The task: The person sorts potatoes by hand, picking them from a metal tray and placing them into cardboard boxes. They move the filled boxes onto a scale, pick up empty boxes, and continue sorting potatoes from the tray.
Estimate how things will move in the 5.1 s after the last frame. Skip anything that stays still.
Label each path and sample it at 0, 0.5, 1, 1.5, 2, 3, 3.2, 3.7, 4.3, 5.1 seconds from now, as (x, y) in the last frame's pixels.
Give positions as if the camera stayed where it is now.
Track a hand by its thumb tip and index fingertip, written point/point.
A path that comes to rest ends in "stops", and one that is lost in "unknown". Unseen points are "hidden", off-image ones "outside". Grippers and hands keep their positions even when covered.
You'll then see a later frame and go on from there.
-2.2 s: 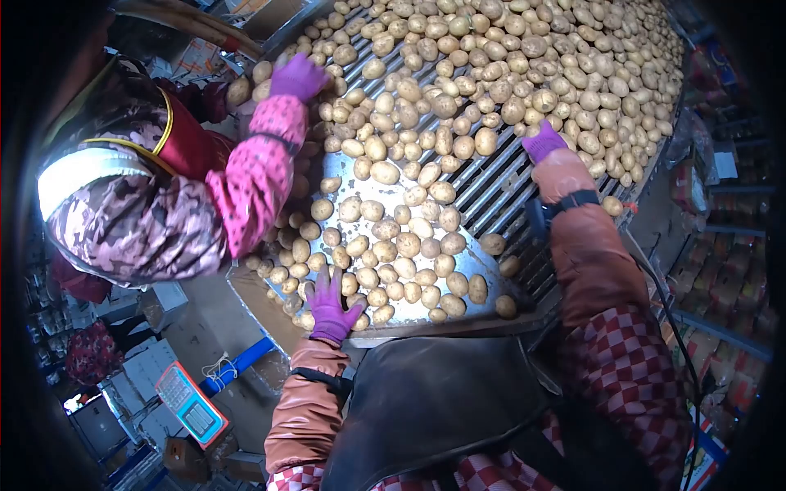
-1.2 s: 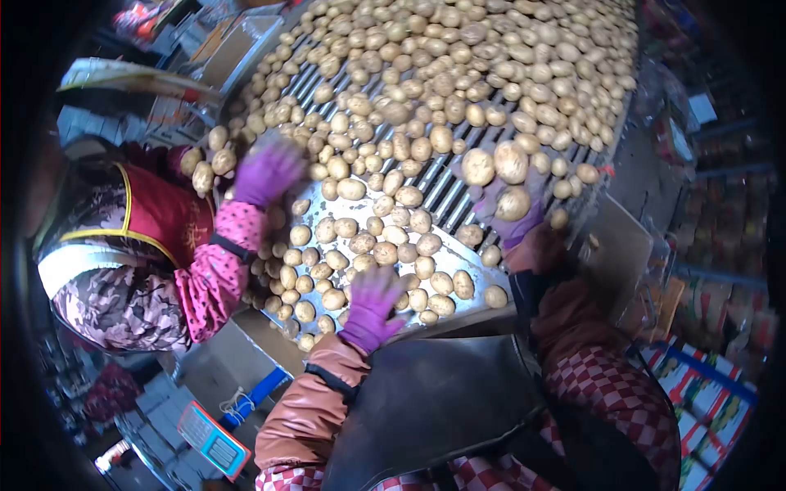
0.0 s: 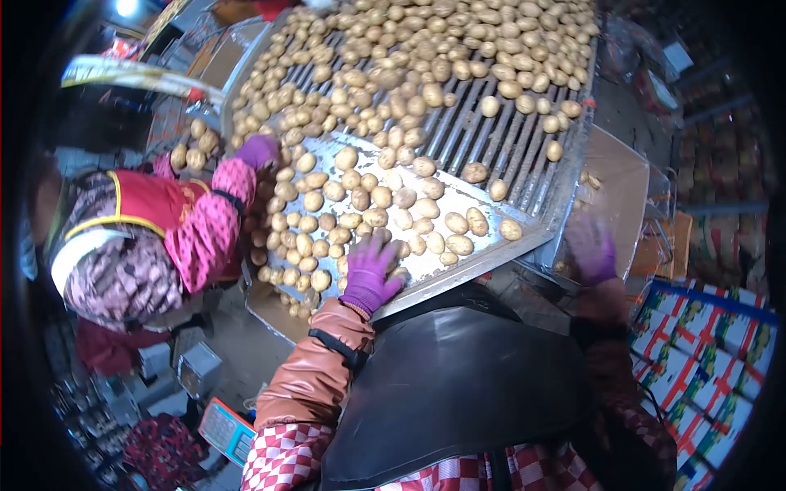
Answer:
left hand: (394, 273)/(388, 240) (403, 248)/(398, 220) (408, 216)/(393, 179) (370, 278)/(357, 256) (329, 263)/(319, 252) (302, 205)/(288, 192) (318, 194)/(300, 183) (338, 272)/(325, 247) (345, 283)/(329, 261) (334, 240)/(316, 214)
right hand: (603, 227)/(588, 212) (428, 279)/(423, 248) (465, 265)/(458, 241) (453, 235)/(448, 236) (437, 231)/(438, 228) (401, 224)/(388, 203) (398, 190)/(392, 178) (590, 191)/(590, 178) (430, 217)/(428, 192) (412, 219)/(403, 203)

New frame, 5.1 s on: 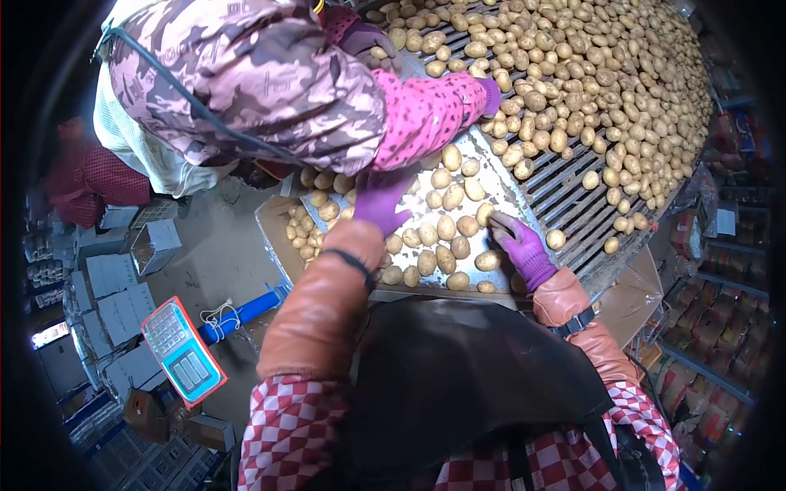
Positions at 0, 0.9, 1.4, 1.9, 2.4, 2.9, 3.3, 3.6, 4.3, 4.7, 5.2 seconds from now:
plastic-lined cardboard box of small potatoes: (298, 233) (298, 233) (298, 233) (313, 262) (322, 253) (316, 265) stops
left hand: (409, 208)/(408, 174) (360, 312)/(349, 295) (318, 299)/(305, 283) (314, 306)/(292, 288) (311, 288)/(302, 287) (299, 301)/(295, 304) (301, 305)/(298, 308) (296, 307)/(293, 311) (351, 305)/(351, 292) (341, 301)/(337, 288) (323, 267)/(310, 244)
right hand: (497, 236)/(493, 216) (438, 199)/(440, 169) (464, 237)/(459, 218) (395, 312)/(414, 292) (403, 302)/(420, 279) (378, 299)/(391, 276) (375, 295)/(385, 274) (374, 294)/(382, 274) (390, 295)/(395, 277) (363, 320)/(366, 306) (378, 294)/(359, 280)

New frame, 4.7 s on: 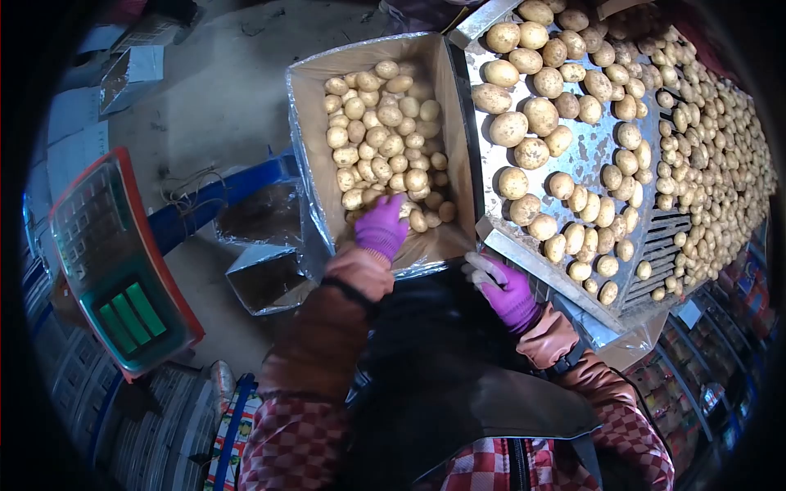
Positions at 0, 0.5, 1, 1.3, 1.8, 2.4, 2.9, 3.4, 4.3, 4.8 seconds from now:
plastic-lined cardboard box of small potatoes: (382, 152) (382, 152) (382, 152) (382, 152) (382, 152) (382, 152) (382, 152) (382, 152) (385, 156) (416, 141)
round yellow potato: hidden hidden hidden hidden hidden (394, 130) (564, 302) (683, 226) hidden hidden
left hand: (409, 220)/(407, 199) (395, 160)/(390, 120) (393, 242)/(397, 222) (396, 183)/(398, 167) (421, 104)/(418, 101) (411, 149)/(403, 135) (425, 200)/(417, 169) (386, 209)/(379, 185) (337, 183)/(293, 156) (377, 88)/(374, 77)
right hand: (476, 278)/(471, 253) (594, 287)/(559, 246) (465, 283)/(441, 258) (471, 260)/(455, 242) (479, 269)/(473, 243) (470, 268)/(450, 248) (580, 290)/(550, 269) (603, 281)/(566, 250) (539, 313)/(509, 296) (522, 321)/(499, 301)

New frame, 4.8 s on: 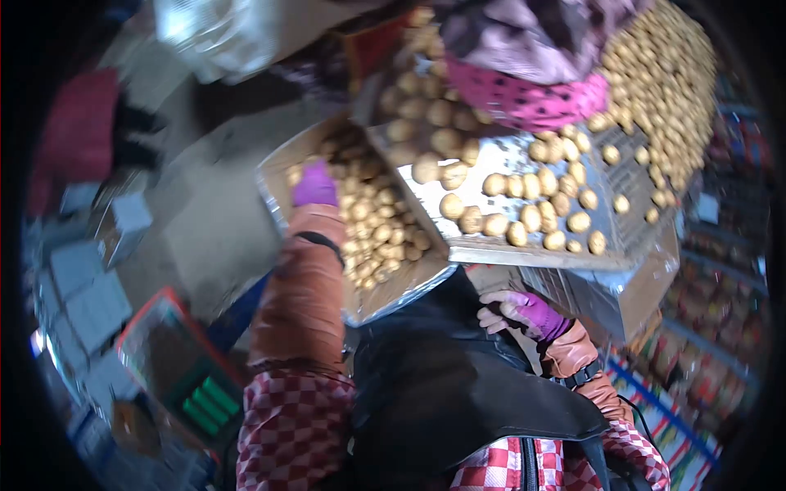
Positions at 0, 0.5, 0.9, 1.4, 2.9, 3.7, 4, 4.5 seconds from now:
yellow potato: hidden hidden (495, 280) (640, 210) hidden hidden hidden hidden
pair of potatoes: hidden hidden hidden hidden hidden (623, 178) (624, 178) (641, 177)
left hand: (328, 176)/(321, 168) (332, 190)/(326, 181) (533, 298)/(537, 269) (569, 216)/(560, 200) (551, 139)/(539, 125) (541, 91)/(534, 64) (560, 87)/(563, 69) (564, 98)/(578, 97)
right hand: (506, 307)/(485, 299) (518, 314)/(496, 302) (548, 286)/(514, 269) (674, 214)/(659, 200) (571, 141)/(573, 124) (629, 166)/(608, 154) (631, 162)/(612, 154) (649, 166)/(630, 151)

